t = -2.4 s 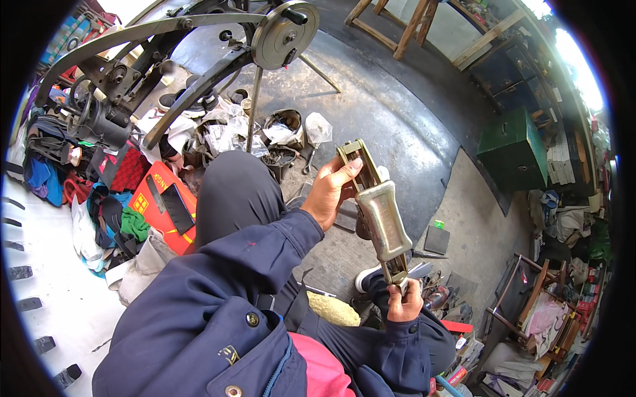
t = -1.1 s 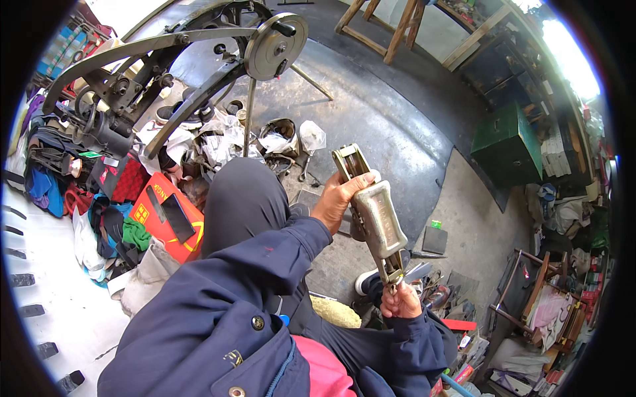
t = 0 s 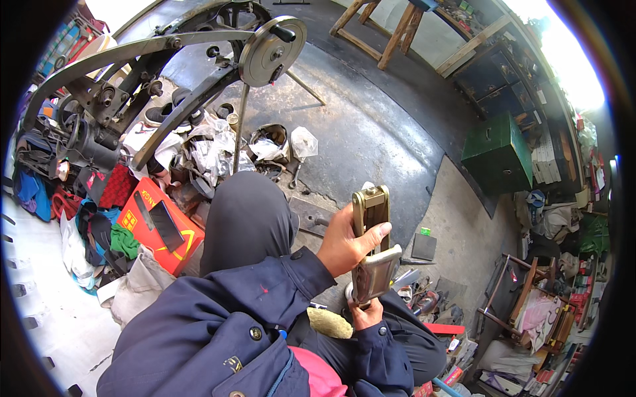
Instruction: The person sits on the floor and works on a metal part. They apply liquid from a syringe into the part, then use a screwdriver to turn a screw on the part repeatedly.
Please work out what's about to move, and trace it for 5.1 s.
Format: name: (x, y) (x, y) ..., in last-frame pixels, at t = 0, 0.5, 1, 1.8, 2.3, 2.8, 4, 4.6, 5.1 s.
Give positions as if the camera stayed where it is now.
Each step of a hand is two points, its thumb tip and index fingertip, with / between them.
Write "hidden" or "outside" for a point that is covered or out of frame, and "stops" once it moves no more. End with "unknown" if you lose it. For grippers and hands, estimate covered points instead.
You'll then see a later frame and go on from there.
metal shoe stretcher with brass frame: (374, 253) (372, 256) (366, 255) (362, 254) (364, 258) (355, 251) (358, 246) (350, 233) (335, 223)
left hand: (388, 228)/(384, 216) (387, 230)/(385, 212) (382, 218)/(381, 210) (378, 210)/(376, 210) (383, 225)/(382, 215) (365, 201)/(366, 198) (358, 182)/(375, 193) (335, 261)/(324, 217) (295, 300)/(301, 280)
right hand: (350, 299)/(355, 293) (335, 303)/(348, 290) (333, 310)/(341, 298) (325, 313)/(333, 307) (329, 300)/(335, 301) (331, 314)/(335, 306) (320, 326)/(313, 308) (300, 308)/(295, 289) (274, 308)/(281, 282)

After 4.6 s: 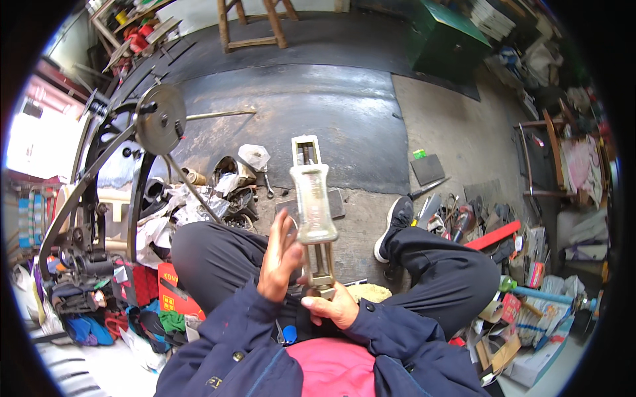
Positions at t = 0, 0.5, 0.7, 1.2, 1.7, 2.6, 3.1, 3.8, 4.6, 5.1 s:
metal shoe stretcher with brass frame: (314, 208) (297, 208) (295, 208) (293, 194) (295, 190) (280, 186) (249, 158) (236, 136) (235, 139) (234, 141)
left hand: (296, 244)/(283, 210) (299, 295)/(299, 274) (284, 292)/(284, 276) (223, 251)/(231, 256) (196, 187)/(208, 180) (197, 173)/(212, 164) (181, 142)/(197, 138) (176, 114)/(181, 113) (172, 117)/(178, 118) (168, 123)/(172, 119)
right hand: (304, 300)/(297, 284) (287, 310)/(288, 284) (290, 313)/(290, 292) (313, 300)/(313, 282) (333, 295)/(335, 277) (478, 307)/(480, 294) (404, 332)/(404, 329) (416, 313)/(419, 315) (421, 321)/(423, 320) (445, 346)/(451, 347)

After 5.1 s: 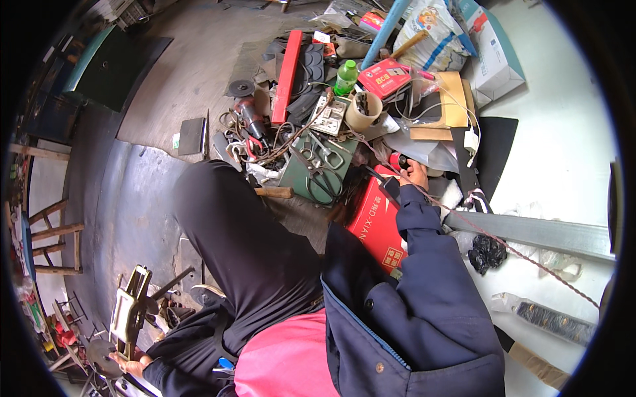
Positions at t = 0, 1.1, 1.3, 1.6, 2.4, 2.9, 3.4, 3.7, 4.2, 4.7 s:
metal shoe stretcher with brass frame: (129, 312) (140, 304) (140, 302) (140, 302) (149, 299) (157, 310) (159, 311) (158, 315) (161, 308) (155, 306)
syringe with amber liquid: hidden hidden hidden hidden (92, 268) (112, 293) (120, 296) stops
left hand: (109, 354)/(109, 349) (120, 353)/(119, 347) (120, 351)/(120, 347) (123, 349)/(123, 344) (133, 344)/(138, 338) (137, 350)/(142, 345) (138, 348)/(143, 343) stops
right hand: (402, 169)/(408, 161) (418, 153)/(429, 144) (433, 151)/(443, 147) (433, 175)/(438, 171) (107, 322)/(89, 230) (126, 335)/(123, 281) (117, 301)/(129, 291) (106, 293)/(130, 293) (94, 286)/(134, 289) (94, 281)/(135, 290)

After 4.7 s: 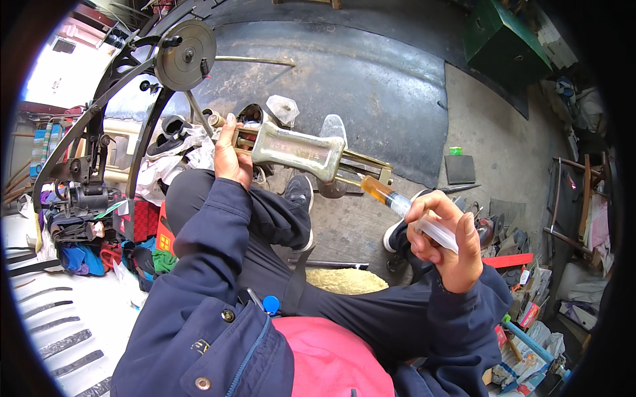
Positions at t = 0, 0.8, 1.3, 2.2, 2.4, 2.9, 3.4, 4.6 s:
metal shoe stretcher with brass frame: (299, 153) (299, 151) (301, 152) (307, 153) (310, 153) (315, 155) (308, 153) (297, 153)
syringe with amber liquid: (404, 208) (421, 213) (430, 220) (422, 226) (417, 228) (408, 226) (437, 232) (438, 230)
right hand: (477, 210)/(407, 217) (501, 219)/(425, 221) (513, 226)/(435, 230) (486, 270)/(425, 241) (460, 280)/(418, 244) (436, 276)/(412, 243) (519, 279)/(442, 245) (515, 273)/(436, 243)

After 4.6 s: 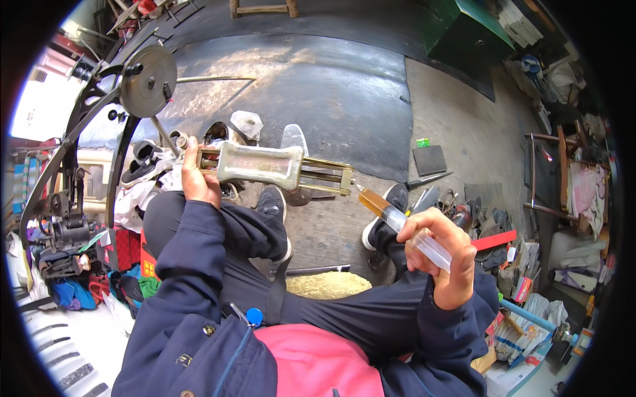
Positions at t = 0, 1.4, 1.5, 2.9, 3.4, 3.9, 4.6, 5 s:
metal shoe stretcher with brass frame: (262, 166) (281, 166) (281, 166) (222, 118) (214, 116) (215, 119) (234, 133) (268, 156)
syringe with amber liquid: (399, 223) (384, 221) (385, 221) (403, 370) (429, 364) (427, 357) hidden hidden
left hand: (190, 140)/(198, 145) (189, 138)/(198, 140) (190, 138)/(199, 140) (171, 115)/(187, 117) (166, 117)/(178, 119) (165, 120)/(179, 122) (177, 131)/(190, 136) (182, 183)/(198, 174)
right hand: (483, 255)/(403, 236) (455, 254)/(392, 229) (457, 256)/(393, 228) (399, 366)/(404, 370) (430, 356)/(433, 359) (428, 351)/(434, 356) (440, 330)/(432, 331) (285, 247)/(287, 232)

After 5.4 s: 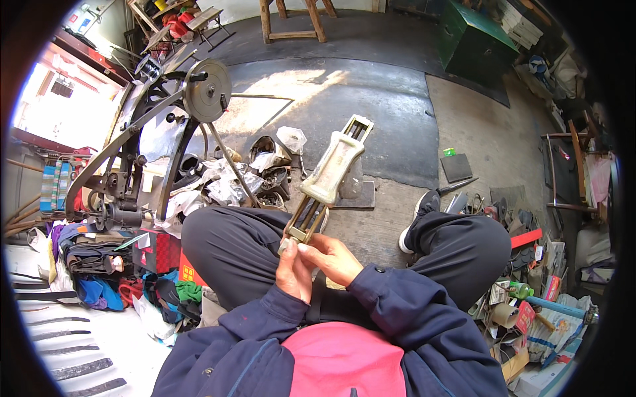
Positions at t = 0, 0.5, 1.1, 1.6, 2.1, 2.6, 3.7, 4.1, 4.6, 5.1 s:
metal shoe stretcher with brass frame: (332, 173) (339, 173) (349, 165) (352, 169) (356, 170) (357, 164) (353, 170) (356, 160) (361, 154) (362, 154)
long screwdriver with black handle: (456, 186) (456, 186) (456, 186) (456, 186) (456, 186) (456, 186) (482, 180) (547, 204) (479, 262) (441, 246)
left hand: (287, 244)/(299, 227) (338, 266)/(342, 251) (344, 188)/(381, 145) (362, 186)/(378, 151) (359, 184)/(377, 154) (347, 177)/(372, 145) (346, 182)/(367, 143) (361, 179)/(378, 140) (368, 174)/(382, 136) (370, 175)/(381, 139)
right hand: (301, 244)/(294, 240) (335, 252)/(325, 266) (417, 204)/(412, 206) (421, 218)/(426, 194) (417, 196)/(401, 216) (521, 179)/(513, 178) (476, 178)/(480, 170) (592, 242)/(592, 217) (491, 323)/(510, 297) (430, 279)/(440, 273)

